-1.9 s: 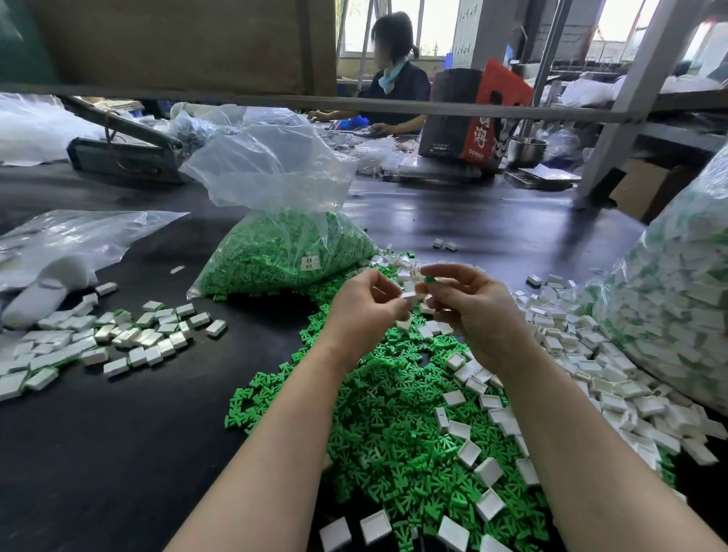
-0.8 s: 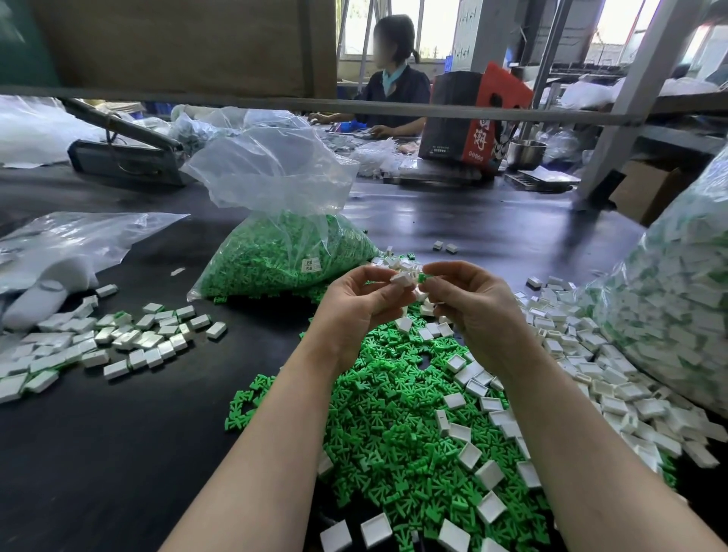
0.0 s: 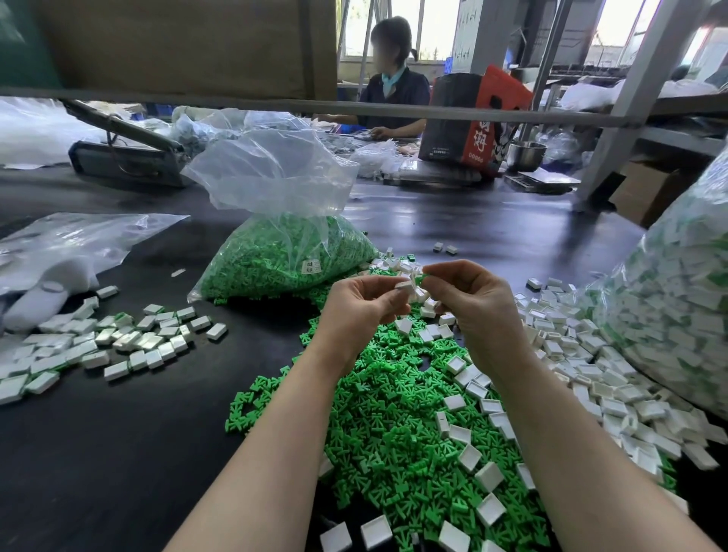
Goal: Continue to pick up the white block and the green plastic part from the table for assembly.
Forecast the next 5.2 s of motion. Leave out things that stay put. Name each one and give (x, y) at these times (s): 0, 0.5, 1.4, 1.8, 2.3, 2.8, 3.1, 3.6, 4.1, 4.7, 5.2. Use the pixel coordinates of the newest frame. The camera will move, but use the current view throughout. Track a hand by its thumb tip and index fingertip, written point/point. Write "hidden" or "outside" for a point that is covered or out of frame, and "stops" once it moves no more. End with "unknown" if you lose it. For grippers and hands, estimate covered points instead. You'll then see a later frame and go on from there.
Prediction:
white plastic block: (404, 286) (403, 288) (403, 307) (406, 322) (405, 326) (405, 325) (405, 327) (403, 321) (406, 291) (410, 292) hidden
left hand: (411, 290)/(412, 285) (409, 292)/(411, 290) (402, 306)/(395, 325) (404, 322)/(397, 337) (405, 328)/(397, 344) (405, 327)/(398, 342) (405, 332)/(401, 348) (402, 321)/(399, 336) (406, 295)/(419, 290) (416, 288)/(417, 289) (419, 297)/(423, 294)
right hand: (423, 282)/(424, 273) (414, 290)/(417, 283) (409, 310)/(407, 328) (405, 327)/(406, 338) (405, 331)/(408, 347) (405, 331)/(405, 343) (402, 335)/(406, 350) (400, 322)/(404, 345) (424, 277)/(394, 322) (423, 285)/(402, 303) (417, 292)/(394, 300)

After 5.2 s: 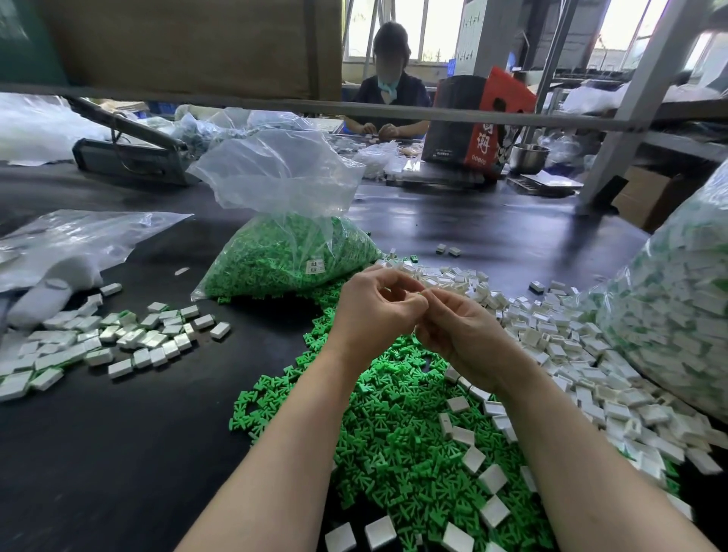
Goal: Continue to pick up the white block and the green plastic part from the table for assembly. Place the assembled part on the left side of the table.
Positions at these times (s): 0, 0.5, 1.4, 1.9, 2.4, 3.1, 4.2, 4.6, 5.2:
white plastic block: hidden hidden hidden hidden hidden (419, 300) (391, 280) (397, 281) (411, 284)
left hand: (424, 298)/(428, 295) (411, 304)/(418, 304) (417, 301)/(413, 308) (319, 295)/(317, 295) (227, 325)/(216, 312) (418, 315)/(414, 301) (395, 280)/(390, 280) (401, 281)/(397, 280) (410, 289)/(410, 284)
right hand: (422, 293)/(398, 301) (415, 289)/(391, 317) (412, 296)/(392, 312) (433, 276)/(424, 307) (451, 306)/(445, 307) (423, 302)/(420, 290) (402, 339)/(404, 339) (424, 297)/(419, 286) (418, 293)/(422, 285)

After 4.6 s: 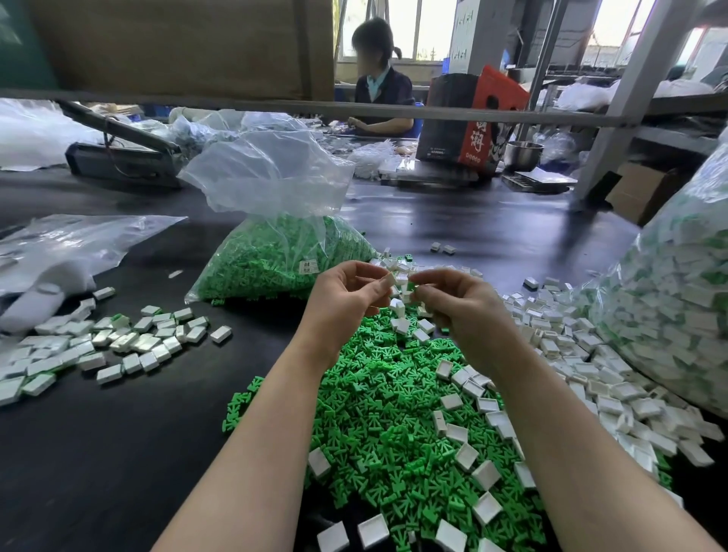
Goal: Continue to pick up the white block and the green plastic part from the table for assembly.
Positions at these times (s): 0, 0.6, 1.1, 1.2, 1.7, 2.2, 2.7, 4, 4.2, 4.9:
white plastic block: (389, 280) (403, 283) (401, 295) (400, 296) (402, 303) (406, 311) (408, 309) (408, 283) (405, 287) hidden
left hand: (393, 280)/(389, 279) (402, 288)/(402, 283) (398, 296)/(398, 292) (398, 295)/(393, 303) (397, 299)/(394, 322) (403, 310)/(403, 329) (408, 309)/(412, 325) (409, 282)/(413, 282) (403, 290)/(414, 285) (401, 293)/(414, 284)
right hand: (416, 295)/(410, 284) (410, 292)/(414, 283) (409, 299)/(407, 312) (409, 298)/(407, 313) (406, 299)/(403, 328) (406, 312)/(407, 333) (407, 312)/(405, 332) (416, 277)/(394, 295) (410, 284)/(391, 297) (407, 280)/(388, 310)

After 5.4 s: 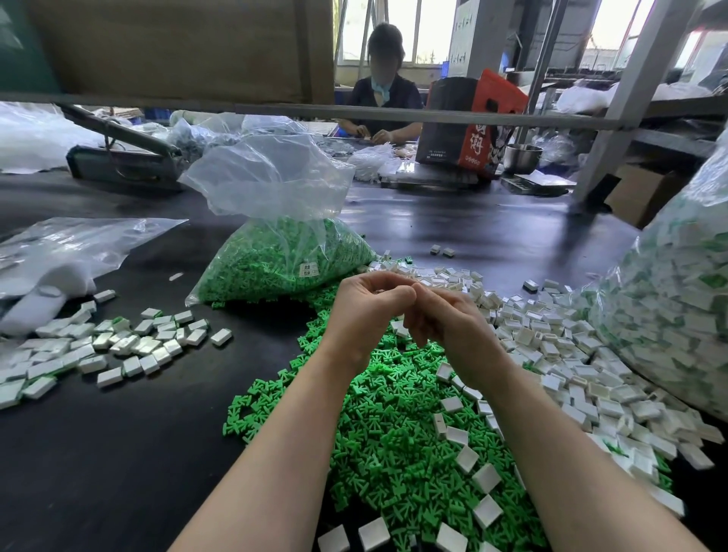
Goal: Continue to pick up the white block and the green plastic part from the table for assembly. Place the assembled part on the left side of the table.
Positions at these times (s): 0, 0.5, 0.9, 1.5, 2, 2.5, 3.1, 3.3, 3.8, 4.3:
white plastic block: hidden hidden (400, 328) (400, 328) (400, 328) (401, 327) (378, 293) (378, 293) (384, 297) (387, 294)
left hand: (414, 296)/(423, 293) (402, 294)/(417, 287) (362, 290)/(366, 290) (216, 329)/(212, 319) (365, 304)/(362, 307) (403, 321)/(400, 319) (377, 292)/(372, 293) (379, 290)/(371, 292) (392, 301)/(384, 296) (392, 303)/(388, 292)
right hand: (411, 287)/(404, 321) (414, 278)/(396, 317) (425, 274)/(411, 318) (447, 292)/(448, 304) (421, 321)/(428, 316) (423, 317)/(430, 318) (382, 349)/(384, 331) (381, 357)/(382, 344) (386, 353)/(388, 347) (408, 300)/(407, 288)

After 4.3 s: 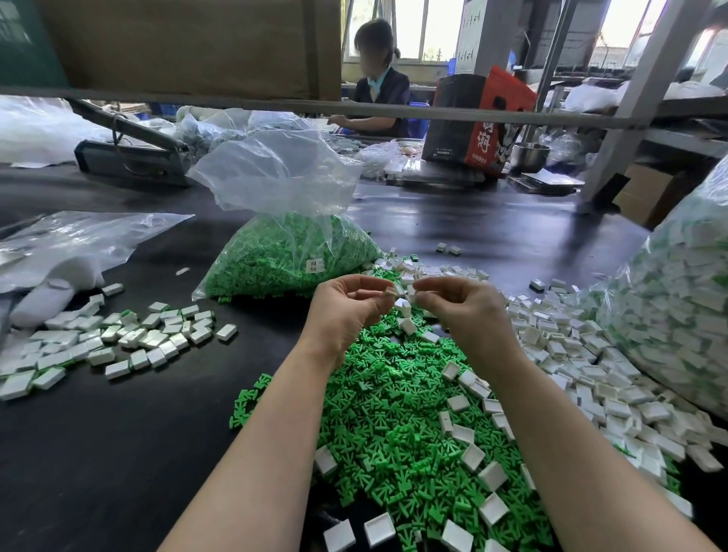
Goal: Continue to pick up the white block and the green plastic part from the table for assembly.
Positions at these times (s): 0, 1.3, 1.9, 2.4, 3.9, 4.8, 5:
white plastic block: (394, 291) (402, 292) (405, 292) (404, 299) (405, 327) (404, 318) (407, 313)
green plastic clip: (411, 291) (421, 280) (413, 290) hidden hidden hidden hidden
left hand: (399, 300)/(395, 289) (406, 295)/(404, 290) (403, 293)/(405, 290) (401, 300)/(405, 293) (403, 331)/(398, 346) (401, 318)/(400, 339) (402, 311)/(404, 329)
right hand: (414, 298)/(414, 286) (424, 285)/(418, 274) (415, 294)/(415, 289) (407, 302)/(408, 318) (403, 334)/(403, 348) (404, 320)/(405, 337) (408, 308)/(409, 338)

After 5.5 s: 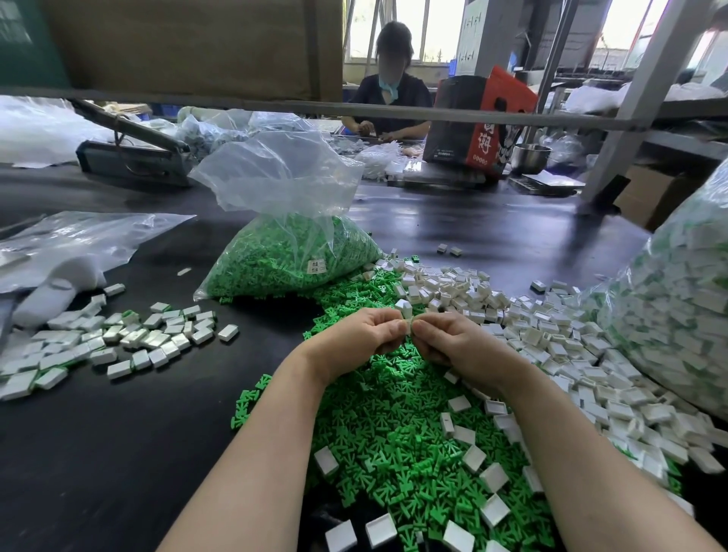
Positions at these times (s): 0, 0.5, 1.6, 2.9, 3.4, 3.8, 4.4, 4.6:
white plastic block: (408, 324) (406, 326) (391, 316) (409, 477) stops
green plastic clip: hidden hidden hidden (432, 307) (446, 285) (431, 292) (425, 293) (422, 295)
white plastic block: (452, 373) (452, 373) (452, 373) hidden (434, 311) (417, 295) stops
left hand: (406, 324)/(402, 341) (404, 324)/(399, 343) (396, 315)/(399, 322) (460, 366)/(452, 360) (432, 318)/(429, 316) (419, 298)/(422, 289) (413, 301)/(417, 302) (413, 300)/(416, 302)
right hand: (408, 327)/(420, 349) (405, 326)/(413, 348) (409, 331)/(410, 343) (433, 308)/(427, 312) (448, 289)/(445, 314) (432, 292)/(434, 318) (428, 295)/(435, 323) (424, 300)/(433, 327)

